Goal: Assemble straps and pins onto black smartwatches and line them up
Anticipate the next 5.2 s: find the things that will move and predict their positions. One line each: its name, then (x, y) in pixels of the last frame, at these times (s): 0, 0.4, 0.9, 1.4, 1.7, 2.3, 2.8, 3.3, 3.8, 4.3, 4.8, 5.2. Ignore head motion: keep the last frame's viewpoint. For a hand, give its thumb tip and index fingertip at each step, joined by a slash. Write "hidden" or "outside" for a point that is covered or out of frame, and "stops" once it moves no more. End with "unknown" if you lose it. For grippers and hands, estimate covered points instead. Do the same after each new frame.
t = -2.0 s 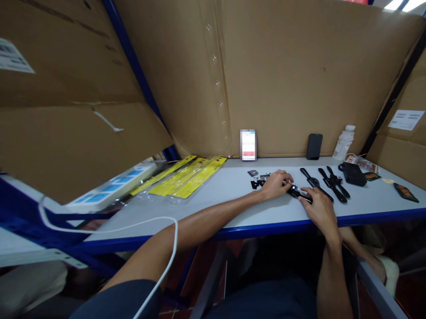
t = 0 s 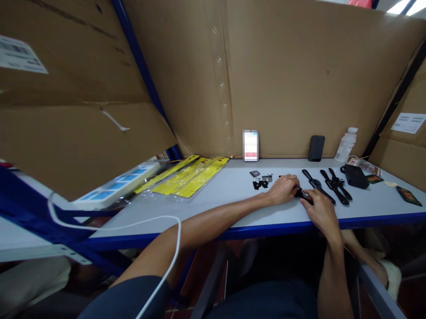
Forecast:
black smartwatch with strap: (299, 192) (298, 193) (299, 194) (302, 197) (302, 196) (303, 190) (354, 179) (349, 183) (345, 184) (335, 181) stops
black smartwatch with strap: (315, 183) (315, 183) (315, 183) (315, 183) (315, 183) (315, 183) (315, 183) (315, 183) (315, 183) (312, 184) (295, 185) (294, 187)
left hand: (295, 188)/(299, 190) (295, 188)/(299, 191) (267, 176)/(262, 165) (284, 189)/(282, 178) (280, 189)/(278, 176) (277, 188)/(277, 179) (278, 189)/(278, 179) (278, 189)/(279, 179) (278, 189)/(280, 179) (277, 185)/(277, 178) (279, 187)/(281, 179) (274, 184)/(278, 174)
right hand: (303, 198)/(301, 192) (302, 199)/(301, 192) (305, 203)/(305, 195) (310, 208)/(307, 198) (308, 206)/(310, 201) (312, 198)/(311, 198) (360, 190)/(361, 189) (355, 189)/(358, 187) (351, 190)/(353, 189) (328, 189)/(327, 190) (305, 197)/(304, 193) (305, 198)/(304, 195)

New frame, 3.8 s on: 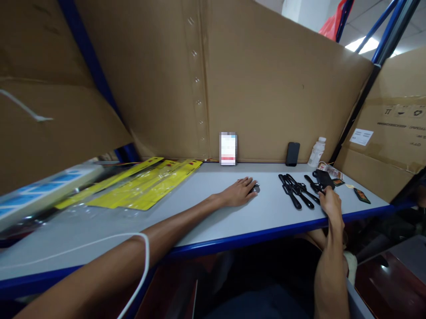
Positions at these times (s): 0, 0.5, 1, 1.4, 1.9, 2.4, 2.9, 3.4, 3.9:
black smartwatch with strap: (288, 189) (288, 188) (273, 190) (271, 192) (276, 191) stops
left hand: (256, 194)/(258, 184) (255, 190)/(255, 182) (257, 192)/(259, 183) (251, 189)/(256, 178) (250, 183)/(254, 180) (257, 186)/(261, 187) (237, 177)/(243, 175) (249, 190)/(256, 182) (252, 191)/(256, 180)
right hand: (321, 192)/(322, 191) (302, 192)/(301, 193) (282, 201)/(281, 197) (282, 202)/(280, 199) (286, 200)/(286, 199) stops

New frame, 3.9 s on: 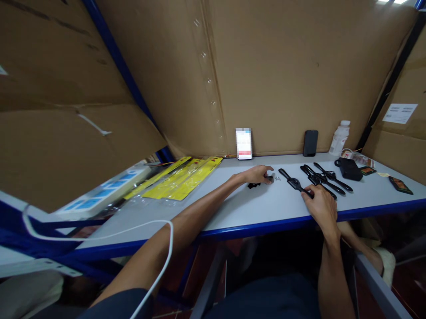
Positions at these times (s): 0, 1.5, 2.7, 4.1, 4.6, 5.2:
small square watch module: (271, 179) (283, 190) (296, 186) stops
small black watch part: hidden hidden hidden (254, 182) (253, 173) (293, 183)
left hand: (270, 183)/(274, 172) (280, 195)/(281, 188) (295, 184)/(297, 184) (253, 188)/(256, 180) (255, 179)/(256, 178) (292, 182)/(293, 184)

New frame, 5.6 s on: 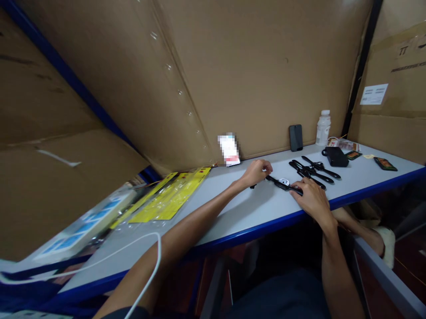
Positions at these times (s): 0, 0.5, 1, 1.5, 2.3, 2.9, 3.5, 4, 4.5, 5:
left hand: (268, 173)/(272, 173) (264, 180)/(263, 179) (268, 179)/(268, 181) (279, 181)/(279, 181) (279, 181)/(280, 181) (284, 181)/(282, 183) (284, 179)/(283, 183) (282, 180)/(285, 182) (281, 179)/(288, 181) (288, 181)/(289, 183)

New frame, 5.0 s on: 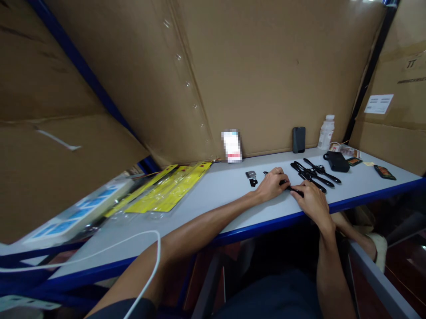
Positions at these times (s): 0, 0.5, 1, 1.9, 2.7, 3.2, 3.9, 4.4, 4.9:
left hand: (288, 183)/(289, 184) (285, 181)/(289, 180) (284, 180)/(289, 182) (281, 180)/(287, 183) (281, 180)/(289, 181) (278, 180)/(288, 183) (285, 178)/(291, 179) (288, 179)/(290, 179) (285, 181)/(287, 184)

